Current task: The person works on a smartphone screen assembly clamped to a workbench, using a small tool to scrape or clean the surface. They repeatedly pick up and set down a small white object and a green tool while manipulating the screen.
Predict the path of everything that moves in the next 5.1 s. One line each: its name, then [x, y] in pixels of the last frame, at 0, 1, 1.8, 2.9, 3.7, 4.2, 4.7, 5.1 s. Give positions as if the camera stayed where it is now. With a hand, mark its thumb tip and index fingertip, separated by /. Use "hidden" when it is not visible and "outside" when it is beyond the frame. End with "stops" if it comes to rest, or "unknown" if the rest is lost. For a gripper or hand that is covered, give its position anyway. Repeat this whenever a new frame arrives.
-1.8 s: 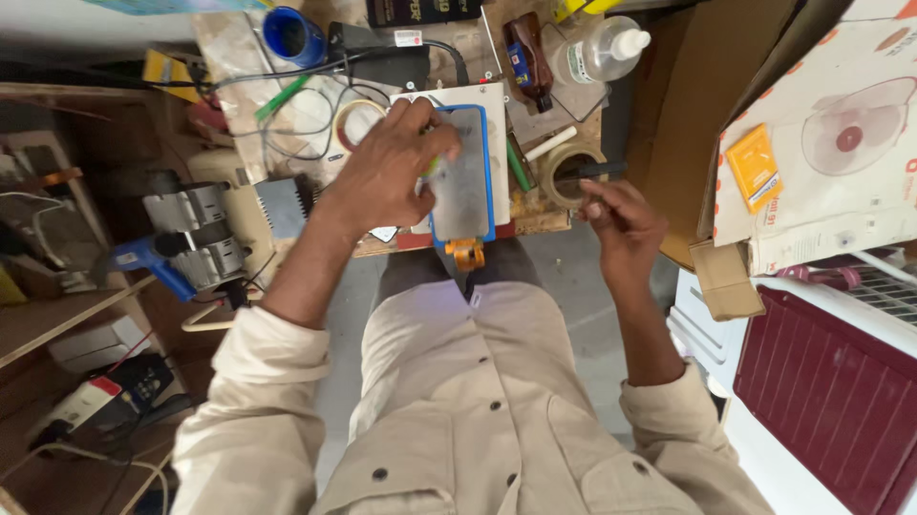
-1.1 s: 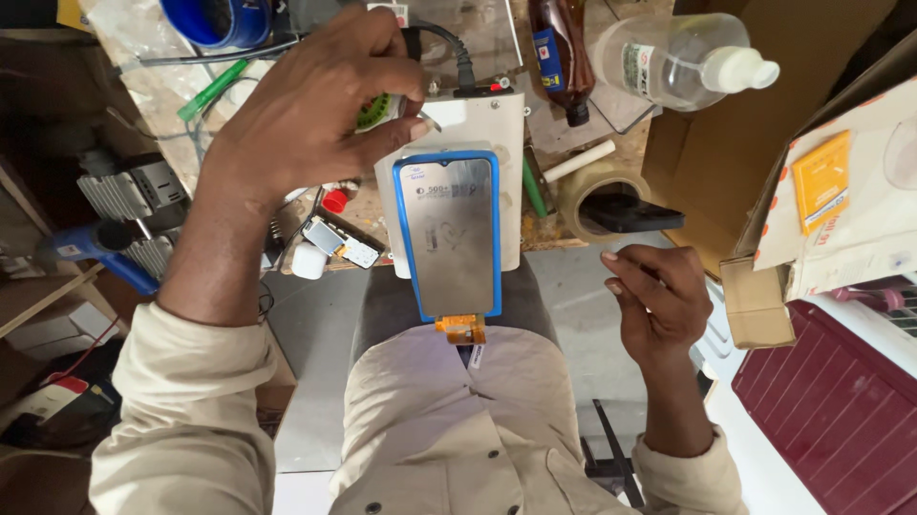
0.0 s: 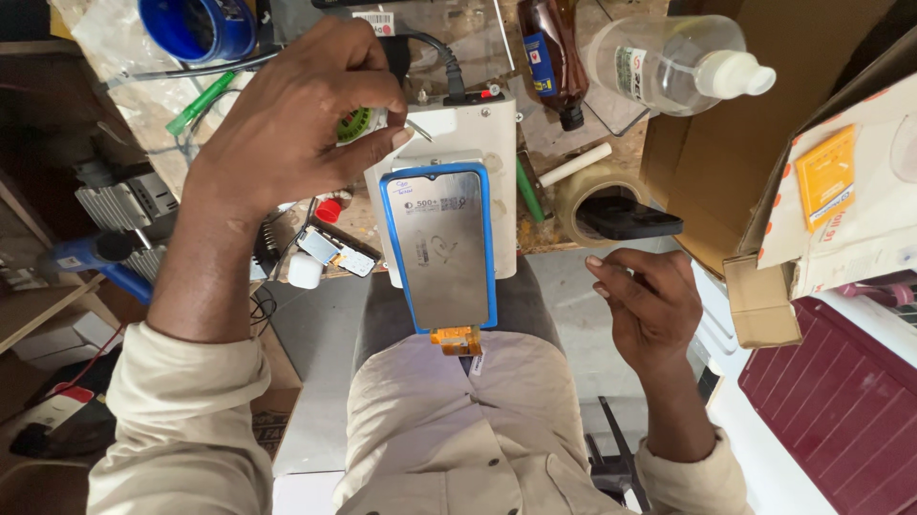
small green wire spool: [357, 124] [266, 199] [284, 292] hidden hidden hidden hidden hidden
left hand: [400, 141]/[392, 117] [295, 210]/[338, 165] [319, 287]/[332, 241] [327, 396]/[323, 346] [247, 342]/[233, 292] [346, 320]/[369, 280] [242, 371]/[235, 331] [362, 357]/[368, 311]
right hand: [592, 281]/[591, 260] [565, 288]/[554, 266] [592, 252]/[583, 232] [539, 263]/[537, 253] [539, 291]/[534, 281] [638, 329]/[637, 323] [520, 256]/[513, 246] [694, 176]/[697, 167]

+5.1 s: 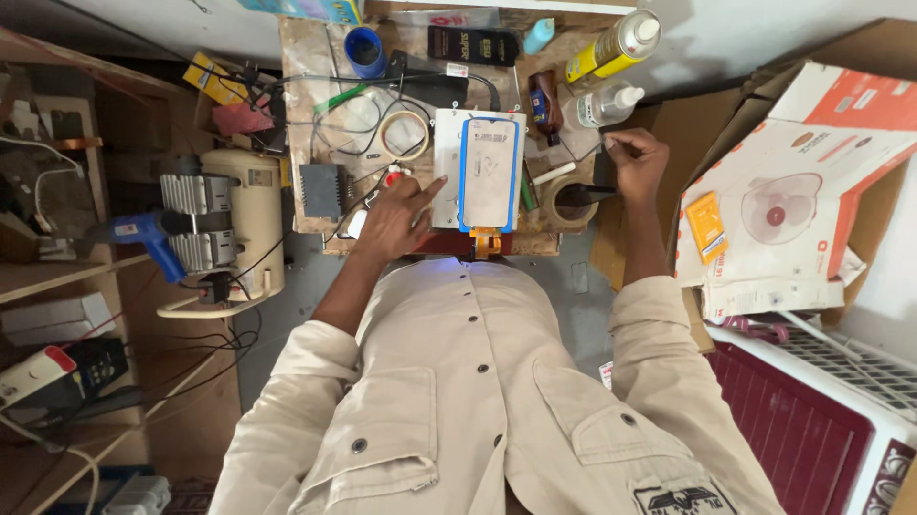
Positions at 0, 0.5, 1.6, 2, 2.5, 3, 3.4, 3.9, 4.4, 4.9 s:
left hand: [421, 218]/[437, 178] [370, 272]/[379, 234] [393, 272]/[398, 234] [354, 291]/[356, 250] [414, 206]/[442, 174] [307, 204]/[326, 174] [417, 208]/[446, 172] [341, 222]/[360, 189] [384, 222]/[402, 190] [386, 220]/[407, 190]
right hand: [608, 142]/[608, 135] [530, 170]/[526, 161] [561, 176]/[559, 165] [522, 176]/[517, 167] [626, 237]/[627, 231] [520, 192]/[519, 182] [607, 266]/[609, 260] [547, 214]/[546, 204] [572, 252]/[574, 246] [583, 249]/[584, 242]

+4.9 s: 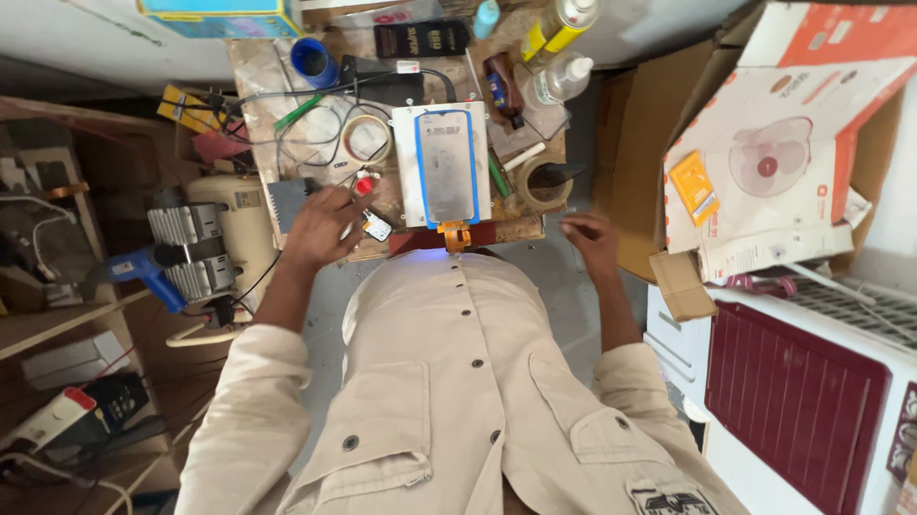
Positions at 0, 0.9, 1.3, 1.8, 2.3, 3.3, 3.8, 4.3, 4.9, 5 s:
left hand: [358, 225]/[373, 193] [368, 273]/[373, 244] [306, 343]/[302, 318] [436, 215]/[439, 193] [450, 147]/[465, 103] [412, 149]/[462, 97] [396, 139]/[430, 105] [392, 211]/[384, 197] [377, 253]/[375, 241] [378, 246]/[373, 241]
right hand: [565, 229]/[565, 222] [548, 154]/[549, 147] [484, 183]/[484, 175] [523, 216]/[525, 211] [524, 220]/[523, 208] [484, 189]/[482, 178] [477, 196]/[474, 183] [445, 191]/[434, 159] [381, 237]/[369, 214] [388, 225]/[381, 213]

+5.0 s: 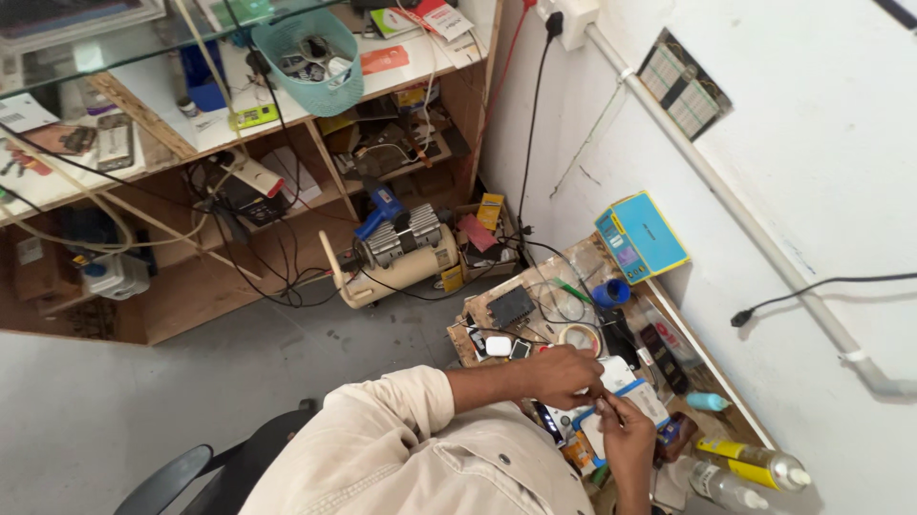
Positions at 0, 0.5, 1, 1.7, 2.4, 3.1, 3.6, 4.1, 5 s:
small green wire spool: hidden hidden hidden hidden hidden hidden hidden [609, 481] [599, 443]
left hand: [590, 406]/[589, 399] [609, 396]/[604, 391] [625, 381]/[620, 377] [610, 354]/[605, 350] [597, 447]/[607, 448] [652, 439]/[647, 434] [631, 471]/[632, 469] [607, 505]/[636, 509] [604, 480]/[624, 485]
right hand: [597, 400]/[600, 388] [614, 446]/[606, 431] [621, 473]/[614, 456] [622, 487]/[613, 471] [736, 499]/[738, 491] [579, 472]/[581, 465] [610, 469]/[614, 459] [657, 479]/[666, 475] [647, 494]/[650, 492]

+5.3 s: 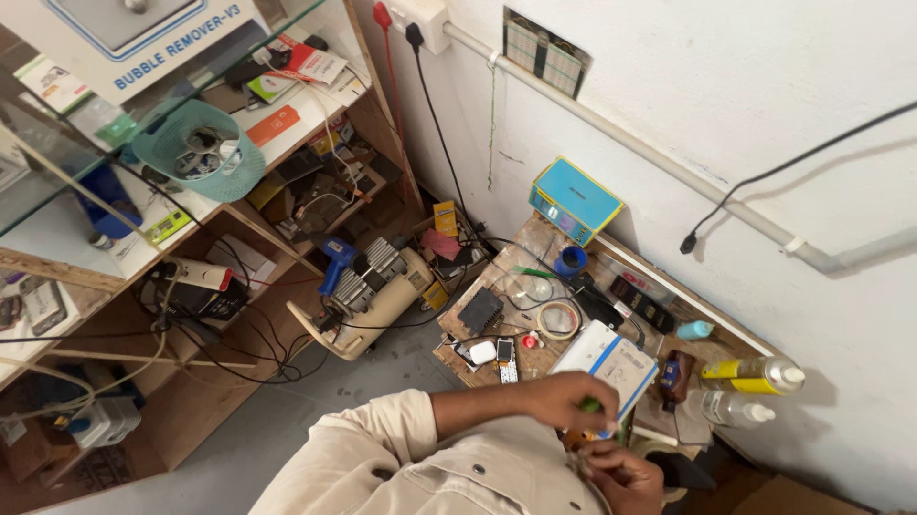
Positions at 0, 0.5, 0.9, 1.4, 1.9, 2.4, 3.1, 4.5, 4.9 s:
small green wire spool: [589, 406] [570, 416] [574, 437] [579, 414] [651, 339] [646, 325] [643, 317] hidden hidden
left hand: [607, 435]/[605, 433] [580, 436]/[586, 430] [578, 458]/[597, 453] [569, 432]/[589, 430] [640, 359]/[646, 347] [624, 323]/[656, 336] [625, 319]/[654, 331] [629, 312]/[611, 303] [615, 312]/[616, 315]
right hand: [587, 469]/[590, 465] [579, 460]/[585, 455] [613, 440]/[624, 440] [643, 503]/[628, 480] [698, 453]/[700, 441] [677, 463]/[686, 450] [684, 453]/[693, 438] [656, 427]/[664, 410] [654, 431]/[656, 420]

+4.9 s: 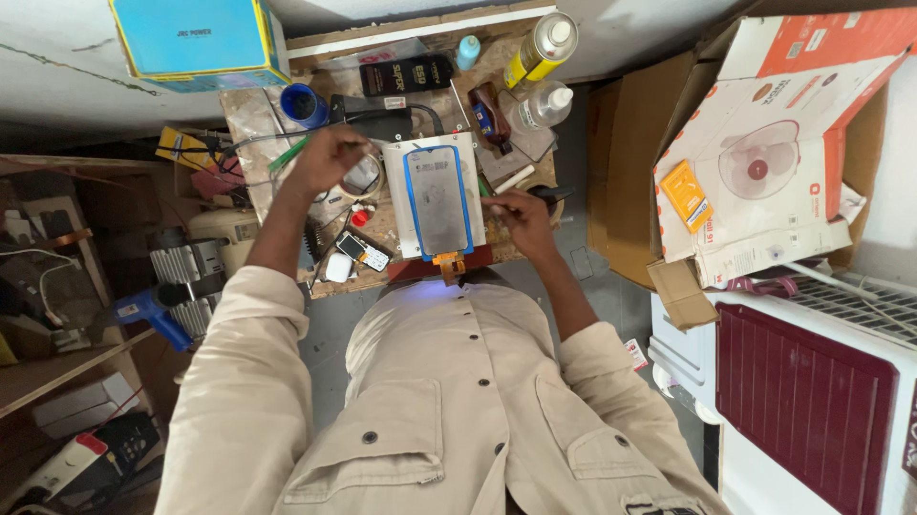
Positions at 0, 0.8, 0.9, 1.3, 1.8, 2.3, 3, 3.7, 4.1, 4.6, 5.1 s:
left hand: [370, 150]/[375, 150] [374, 232]/[390, 194] [386, 218]/[397, 188] [342, 268]/[349, 228] [370, 264]/[374, 228] [345, 314]/[347, 267] [366, 249]/[376, 216] [352, 300]/[355, 266] [382, 246]/[398, 206] [276, 275]/[290, 241] [353, 265]/[370, 225]
right hand: [492, 211]/[485, 201] [527, 182]/[523, 177] [540, 179]/[537, 175] [489, 168]/[489, 161] [517, 158]/[516, 152] [487, 188]/[487, 181] [555, 218]/[555, 209] [508, 205]/[508, 197] [580, 243]/[581, 237] [469, 208]/[468, 198] [532, 282]/[531, 273]

